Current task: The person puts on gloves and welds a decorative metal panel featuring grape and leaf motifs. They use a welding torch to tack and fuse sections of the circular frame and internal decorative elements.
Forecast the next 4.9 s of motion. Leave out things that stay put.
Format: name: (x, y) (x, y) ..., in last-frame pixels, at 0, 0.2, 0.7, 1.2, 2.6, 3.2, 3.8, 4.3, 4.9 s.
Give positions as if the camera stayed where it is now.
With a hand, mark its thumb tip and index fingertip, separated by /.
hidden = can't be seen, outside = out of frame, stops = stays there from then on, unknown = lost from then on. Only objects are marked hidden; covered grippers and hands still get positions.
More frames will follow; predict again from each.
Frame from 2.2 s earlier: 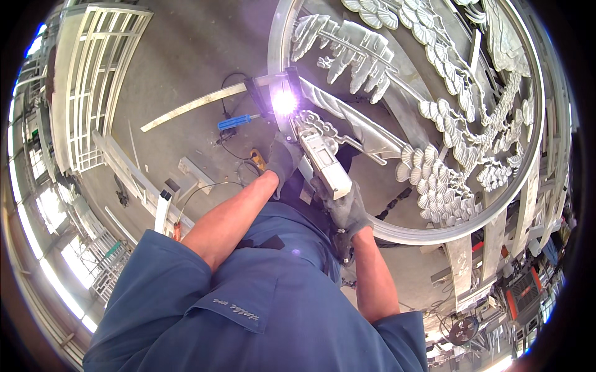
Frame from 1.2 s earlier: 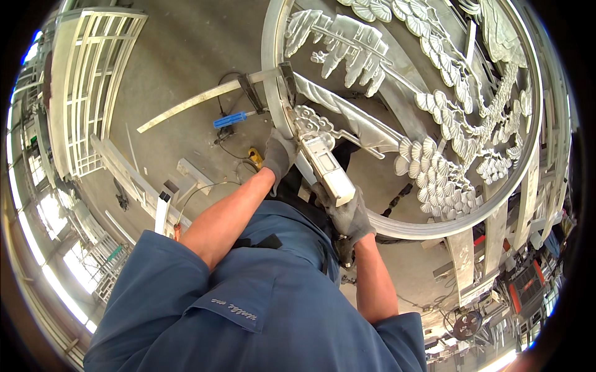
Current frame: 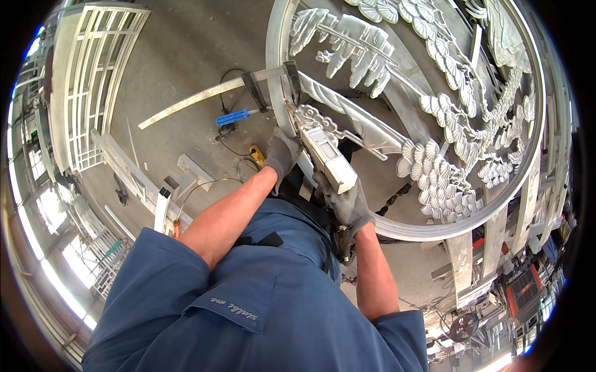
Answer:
silver handheld welding torch: (328, 158) (329, 159) (331, 160) (335, 156) (340, 173) (420, 286) (429, 279) (432, 273) (431, 267)
left hand: (305, 138)/(290, 131) (304, 138)/(289, 131) (303, 138)/(291, 129) (302, 138)/(289, 132) (303, 135)/(289, 132) (293, 119)/(291, 117) (292, 137)/(277, 134) (319, 165)/(300, 160) (313, 165)/(300, 163)
right hand: (317, 180)/(317, 170) (317, 178)/(320, 171) (321, 181)/(321, 170) (323, 175)/(324, 171) (330, 190)/(331, 186) (395, 282)/(393, 267) (411, 277)/(401, 269) (415, 272)/(402, 265) (418, 269)/(402, 261)

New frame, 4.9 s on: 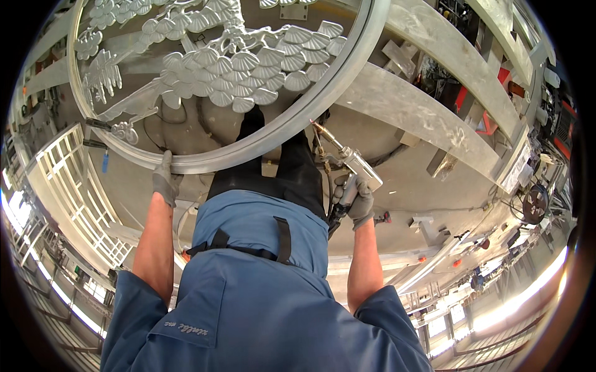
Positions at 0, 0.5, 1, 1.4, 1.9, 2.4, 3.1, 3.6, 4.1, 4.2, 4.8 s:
silver handheld welding torch: (360, 169) (360, 168) (373, 174) (446, 150) (461, 98) (448, 89) (447, 85) (396, 61) stops
left hand: (168, 151)/(172, 154) (168, 152)/(171, 153) (178, 148)/(180, 152) (181, 145)/(187, 148) (173, 154)/(180, 146) (174, 153)/(184, 148) (176, 146)/(179, 148) (174, 142)/(183, 139) (182, 144)/(186, 140) stops
right hand: (366, 179)/(341, 180) (366, 178)/(342, 179) (378, 183)/(362, 177) (445, 151)/(426, 139) (468, 92)/(449, 84) (456, 86)/(439, 81) (443, 87)/(450, 88) (214, 140)/(210, 125) (223, 152)/(231, 142) stops

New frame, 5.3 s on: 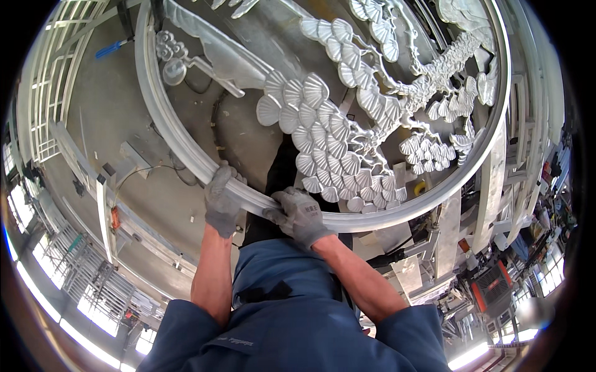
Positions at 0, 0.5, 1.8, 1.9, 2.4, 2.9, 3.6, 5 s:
silver handheld welding torch: (426, 246) (426, 246) (415, 250) (415, 248) (421, 256) (480, 263) (319, 207) (259, 187)
left hand: (223, 170)/(229, 168) (230, 159)/(234, 157) (228, 162)/(227, 158) (229, 161)/(228, 157) (228, 159)/(228, 158) (234, 155)/(237, 156) (241, 165)/(246, 159) (235, 163)/(243, 162)
right hand: (268, 212)/(276, 198) (272, 204)/(279, 194) (410, 256)/(409, 252) (406, 255)/(408, 249) (410, 256)/(406, 251) (462, 267)/(460, 251) (316, 232)/(309, 224) (259, 207)/(262, 201)

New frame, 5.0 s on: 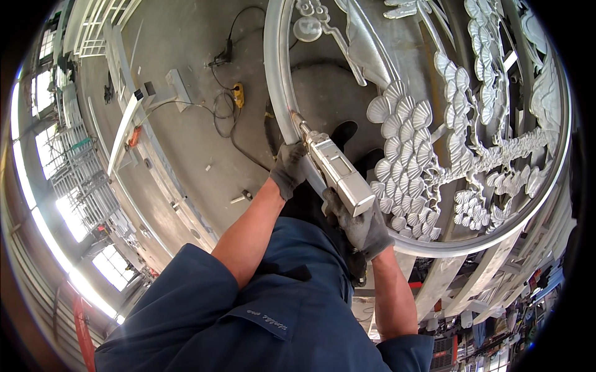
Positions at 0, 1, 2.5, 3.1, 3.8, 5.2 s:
silver handheld welding torch: (339, 174) (335, 174) (350, 189) (344, 167) (342, 168) (341, 172)
right hand: (329, 193)/(330, 188) (324, 194)/(330, 189) (335, 207)/(340, 197) (329, 186)/(331, 187) (329, 189)/(332, 187) (330, 194)/(333, 189)

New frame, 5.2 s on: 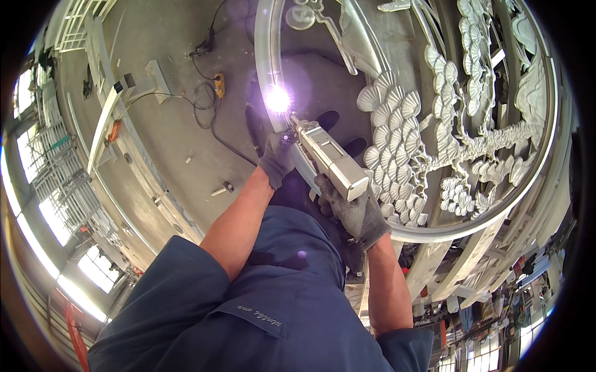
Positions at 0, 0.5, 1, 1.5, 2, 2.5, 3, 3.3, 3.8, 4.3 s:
silver handheld welding torch: (331, 159) (332, 163) (336, 170) (342, 151) (338, 149) (334, 151) (335, 153) (336, 156) (335, 160) (336, 163)
left hand: (300, 134)/(308, 124) (297, 133)/(305, 125) (292, 125)/(301, 128) (297, 130)/(303, 116) stops
right hand: (321, 182)/(323, 177) (320, 184)/(324, 180) (325, 190)/(329, 194) (329, 169)/(325, 171) (327, 166)/(323, 167) (324, 170)/(324, 172) (323, 172)/(323, 174) (325, 175)/(325, 178) (327, 180)/(327, 180) (326, 186)/(327, 184)

